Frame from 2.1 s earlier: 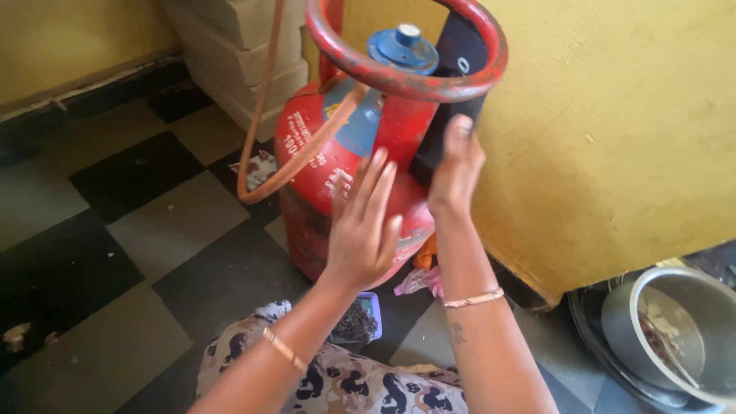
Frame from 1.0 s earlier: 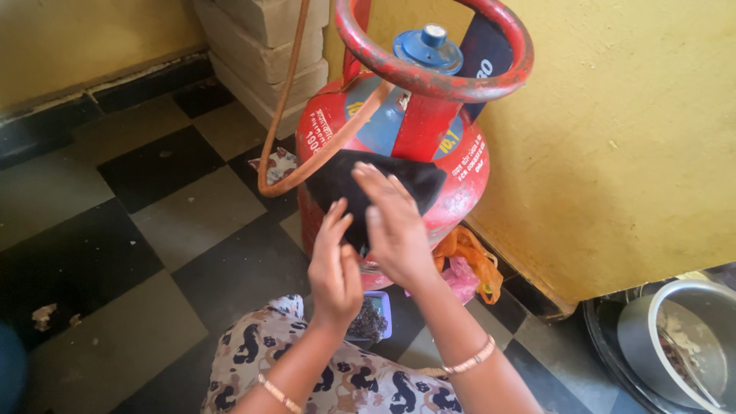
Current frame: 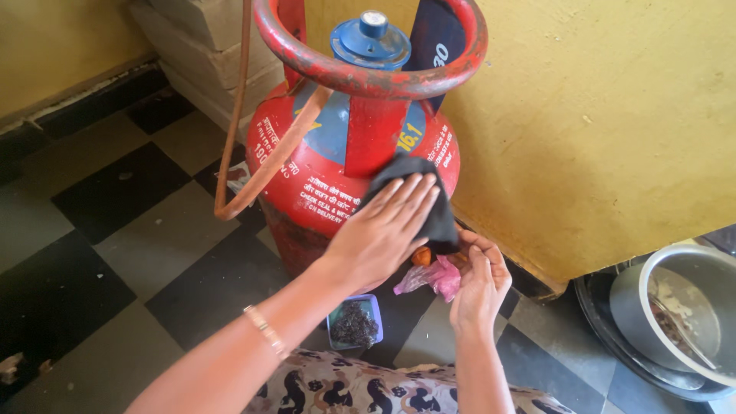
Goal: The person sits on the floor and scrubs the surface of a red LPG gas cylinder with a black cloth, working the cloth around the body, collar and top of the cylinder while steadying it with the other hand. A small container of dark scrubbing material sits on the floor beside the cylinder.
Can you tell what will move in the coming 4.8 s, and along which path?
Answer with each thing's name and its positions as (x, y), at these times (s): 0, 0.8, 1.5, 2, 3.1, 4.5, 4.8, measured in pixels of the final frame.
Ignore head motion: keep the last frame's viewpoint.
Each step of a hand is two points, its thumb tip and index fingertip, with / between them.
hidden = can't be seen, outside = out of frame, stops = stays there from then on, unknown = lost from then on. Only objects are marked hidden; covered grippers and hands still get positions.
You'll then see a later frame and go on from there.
black cloth: (423, 207) (468, 282) (526, 192) (463, 45) (359, 71) (464, 155) (446, 214)
red LPG gas cylinder: (352, 155) (352, 155) (352, 155) (355, 153) (361, 163) (373, 161) (372, 163)
left hand: (424, 239)/(428, 188) (500, 247)/(484, 244) (312, 229)/(285, 207) (312, 194)/(273, 174) (267, 103)/(272, 104) (369, 154)/(375, 135) (373, 159)/(376, 135)
right hand: (478, 246)/(467, 235) (508, 255)/(480, 230) (542, 185)/(581, 177) (448, 101)/(459, 29) (336, 91)/(402, 82) (481, 142)/(471, 121) (454, 215)/(471, 185)

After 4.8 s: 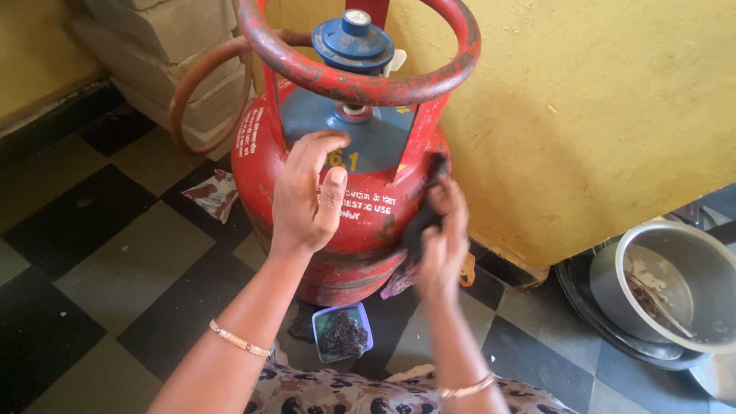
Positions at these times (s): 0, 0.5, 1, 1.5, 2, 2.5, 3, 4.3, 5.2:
black cloth: (423, 216) (360, 208) (445, 162) (408, 246) (430, 140) (423, 161) (360, 189) (345, 196) (441, 143)
left hand: (341, 169)/(343, 142) (302, 177)/(334, 151) (381, 189)/(371, 153) (382, 189)/(374, 155) (350, 198)/(353, 166) (332, 187)/(343, 162) (221, 167)/(268, 144) (227, 160)/(251, 133) (295, 119)/(274, 104)
right hand: (431, 217)/(446, 185) (340, 247)/(353, 223) (457, 181)/(455, 155) (389, 256)/(418, 242) (431, 154)/(457, 126) (409, 194)/(423, 163) (316, 208)/(327, 160) (308, 232)/(288, 199) (443, 137)/(441, 133)

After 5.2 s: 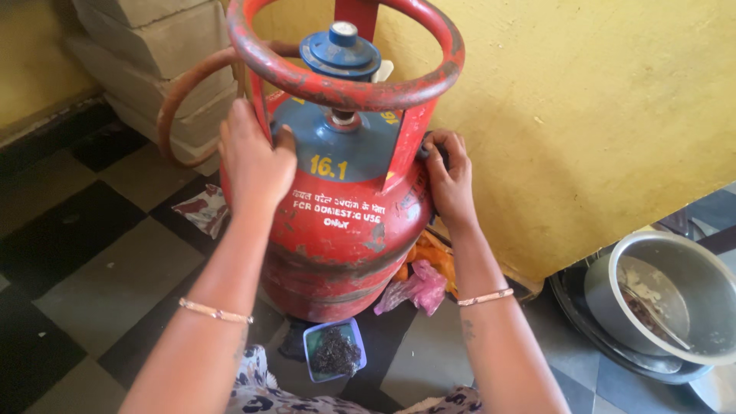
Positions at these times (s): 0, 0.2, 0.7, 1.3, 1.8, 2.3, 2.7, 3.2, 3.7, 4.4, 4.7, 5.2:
black cloth: (430, 153) (418, 187) (331, 230) (318, 238) (330, 288) (423, 187) (429, 247) (420, 187) (409, 247) (424, 197) (427, 205) (421, 204)
left hand: (284, 129)/(263, 115) (277, 127)/(264, 117) (281, 145)/(259, 112) (253, 257)/(234, 231) (175, 256)/(216, 226) (237, 243)/(227, 213) (243, 247)/(225, 217) (316, 260)/(303, 222) stops
right hand: (432, 147)/(430, 143) (423, 185)/(428, 180) (355, 244)/(356, 206) (333, 255)/(342, 212) (295, 298)/(261, 271) (425, 212)/(441, 177) (415, 252)/(439, 238) (440, 203)/(440, 175) (385, 265)/(416, 237) (421, 212)/(429, 223) (425, 199)/(428, 212) (416, 206)/(428, 207)

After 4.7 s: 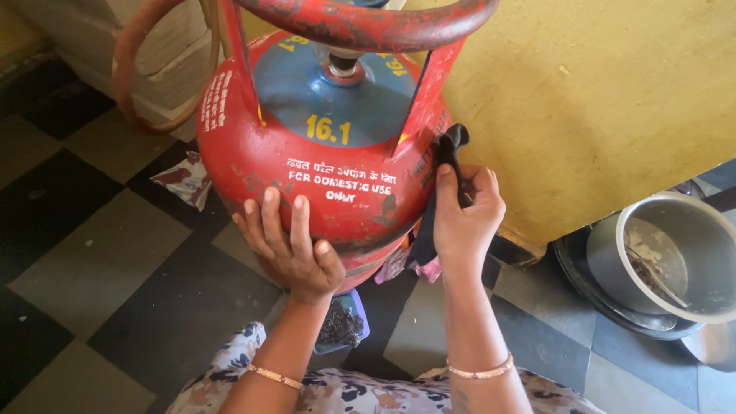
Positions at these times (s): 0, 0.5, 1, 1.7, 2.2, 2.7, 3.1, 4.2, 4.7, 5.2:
black cloth: (443, 173) (437, 172) (437, 176) (439, 173) (433, 172) (426, 173) (433, 167) (364, 208) (472, 249) (428, 253)
left hand: (320, 241)/(300, 198) (318, 243)/(300, 199) (321, 244)/(300, 200) (321, 246)/(300, 201) (320, 247)/(298, 203) (319, 247)/(297, 203) (321, 246)/(299, 203) (318, 246)/(298, 202) (319, 247)/(297, 204) (383, 263)/(370, 223)
right hand: (441, 166)/(444, 181) (431, 174)/(445, 176) (428, 180)/(446, 179) (430, 177)/(444, 175) (424, 183)/(439, 177) (424, 184)/(438, 178) (429, 179)/(442, 173) (390, 220)/(389, 220) (448, 220)/(478, 196) (469, 205)/(443, 201)

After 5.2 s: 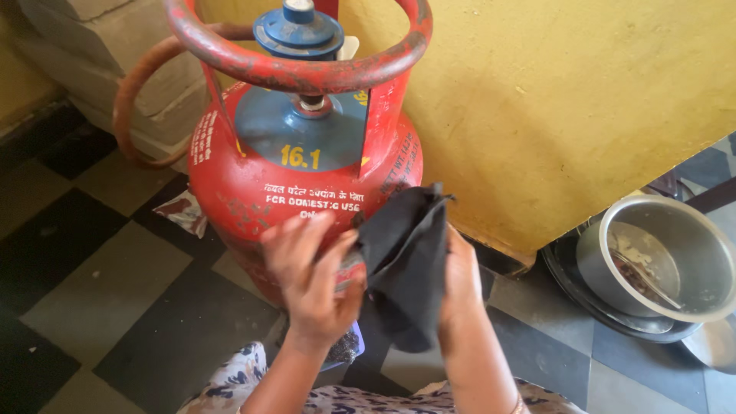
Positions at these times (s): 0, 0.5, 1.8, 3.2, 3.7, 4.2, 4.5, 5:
black cloth: (407, 262) (414, 232) outside (387, 207) (412, 132) (430, 164) (384, 208) (334, 198)
left hand: (356, 269)/(343, 233) (332, 230)/(354, 191) (344, 26)/(329, 85) (345, 19)/(334, 73) (340, 17)/(330, 69) (348, 17)/(333, 70) (348, 18)/(334, 72) (412, 86)/(330, 86)
right hand: (441, 215)/(418, 213) (475, 214)/(454, 204) outside/(425, 31) (347, 265)/(341, 227) (429, 116)/(403, 117) (420, 192)/(426, 162) (298, 246)/(336, 193) (237, 237)/(227, 190)

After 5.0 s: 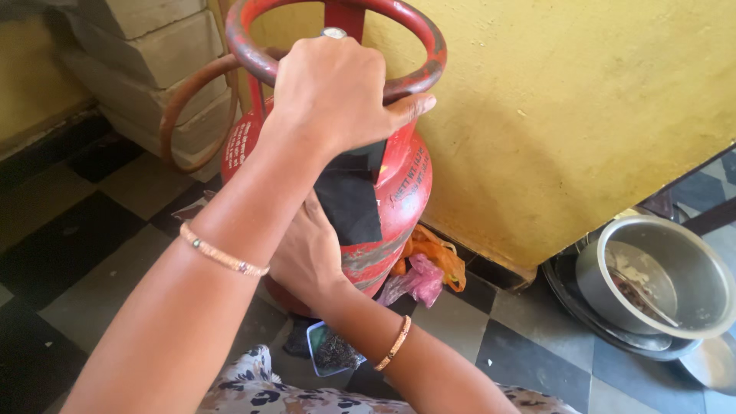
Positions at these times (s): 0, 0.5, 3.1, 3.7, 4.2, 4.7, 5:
black cloth: (348, 205) (363, 227) (366, 249) stops
red LPG gas cylinder: (329, 173) (329, 174) hidden hidden hidden (333, 195) (332, 195)
right hand: (260, 237)/(253, 194) (318, 270)/(350, 225) (324, 273)/(373, 240) stops

